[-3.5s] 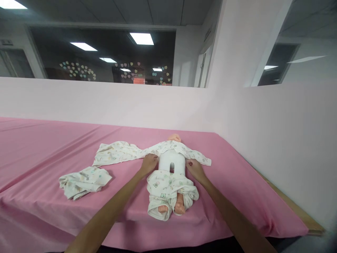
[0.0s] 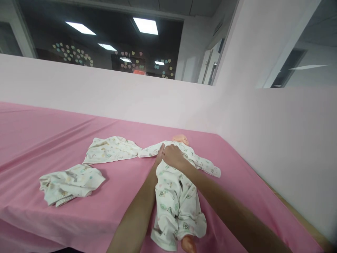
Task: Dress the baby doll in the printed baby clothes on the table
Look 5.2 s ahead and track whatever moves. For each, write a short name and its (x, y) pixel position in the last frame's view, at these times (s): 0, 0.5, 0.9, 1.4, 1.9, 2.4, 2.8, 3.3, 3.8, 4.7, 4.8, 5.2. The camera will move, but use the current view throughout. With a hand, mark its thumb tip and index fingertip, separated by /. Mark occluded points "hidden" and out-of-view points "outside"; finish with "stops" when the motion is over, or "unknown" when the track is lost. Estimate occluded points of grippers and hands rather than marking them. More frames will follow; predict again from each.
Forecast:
printed long-sleeved baby shirt: (183, 150) (183, 150) (183, 150) (183, 152) (184, 154) (186, 156) (186, 160) (182, 162) (187, 159) (189, 163) (191, 164) (192, 166)
right hand: (165, 153)/(164, 156) (164, 147)/(165, 145) (176, 151)/(177, 149) (190, 158)/(190, 160) (194, 164)/(193, 155) (201, 161)/(198, 166) (195, 177)/(195, 175) (197, 184)/(199, 189) (181, 172)/(178, 175) (196, 163)/(193, 167) stops

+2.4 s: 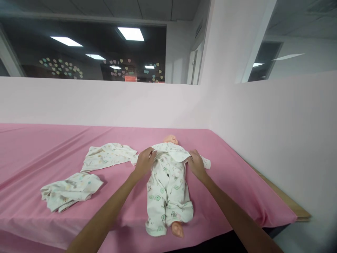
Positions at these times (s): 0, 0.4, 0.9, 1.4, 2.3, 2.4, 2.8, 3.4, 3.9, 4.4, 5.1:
printed long-sleeved baby shirt: (169, 150) (169, 154) (168, 156) (168, 152) (175, 157) (175, 158) (176, 159) (177, 159) (177, 159) (176, 160) (179, 159)
left hand: (155, 152)/(154, 157) (155, 164)/(156, 160) (149, 170)/(149, 174) (162, 169)/(164, 171) (173, 145)/(170, 143) (173, 145)/(169, 144) (171, 147)/(168, 146) (172, 150)/(170, 148) (171, 152)/(168, 150) unknown
right hand: (189, 155)/(187, 159) (185, 170)/(184, 167) (187, 175)/(190, 180) (172, 166)/(169, 169) (186, 158)/(184, 162) stops

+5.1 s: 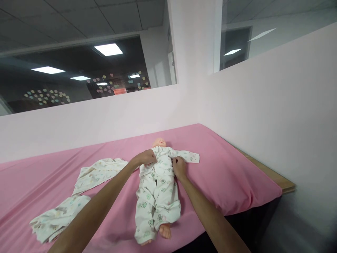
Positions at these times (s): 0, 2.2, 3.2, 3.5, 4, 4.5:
printed long-sleeved baby shirt: (161, 160) (172, 160) (172, 154) (141, 171) (136, 172) (178, 158)
left hand: (157, 162)/(150, 161) (138, 154)/(137, 158) (137, 160)/(137, 159) (130, 162)/(131, 163) (138, 161)/(138, 163) (133, 172)/(125, 175)
right hand: (175, 158)/(173, 163) (178, 153)/(178, 155) (140, 161)/(141, 157) (146, 154)/(145, 150) (143, 156)/(142, 151) (190, 146)/(192, 147)

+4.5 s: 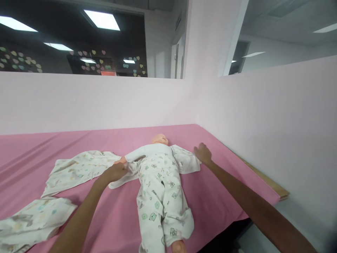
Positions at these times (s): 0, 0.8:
left hand: (130, 170)/(121, 173) (171, 153)/(171, 150)

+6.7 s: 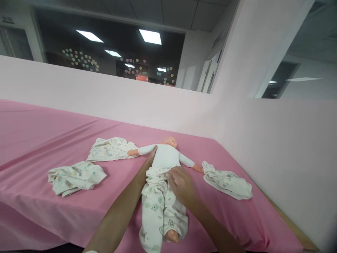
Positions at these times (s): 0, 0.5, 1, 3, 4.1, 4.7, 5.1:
white baby pants with green print: (164, 202) (165, 200) (164, 200) (165, 206) (171, 241) (187, 224) (196, 212)
right hand: (173, 176)/(169, 176) (184, 182)/(183, 186) (186, 183)/(189, 188) (174, 218)/(178, 191) (210, 242)/(194, 218) (233, 202)/(220, 182) (225, 187)/(214, 183)

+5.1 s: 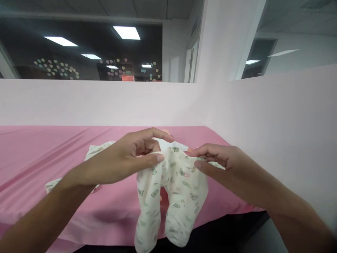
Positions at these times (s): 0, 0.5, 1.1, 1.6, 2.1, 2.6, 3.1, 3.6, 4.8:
white baby pants with green print: (173, 185) (177, 215) (192, 196) (198, 207) (180, 219) (173, 221) (194, 227) (180, 231) (175, 216)
left hand: (163, 155)/(171, 141) (184, 172)/(201, 156) (175, 172)/(173, 173) (181, 188)/(180, 181) (173, 196)/(169, 198) (165, 200)/(162, 201) (156, 218)/(156, 218) (151, 217)/(144, 224) (162, 187)/(160, 185)
right hand: (196, 161)/(189, 160) (184, 175)/(175, 168) (203, 156)/(192, 147) (206, 164)/(195, 160) (199, 207)/(190, 191) (195, 216)/(187, 214) (206, 217)/(207, 218) (208, 221)/(219, 230) (198, 190)/(197, 187)

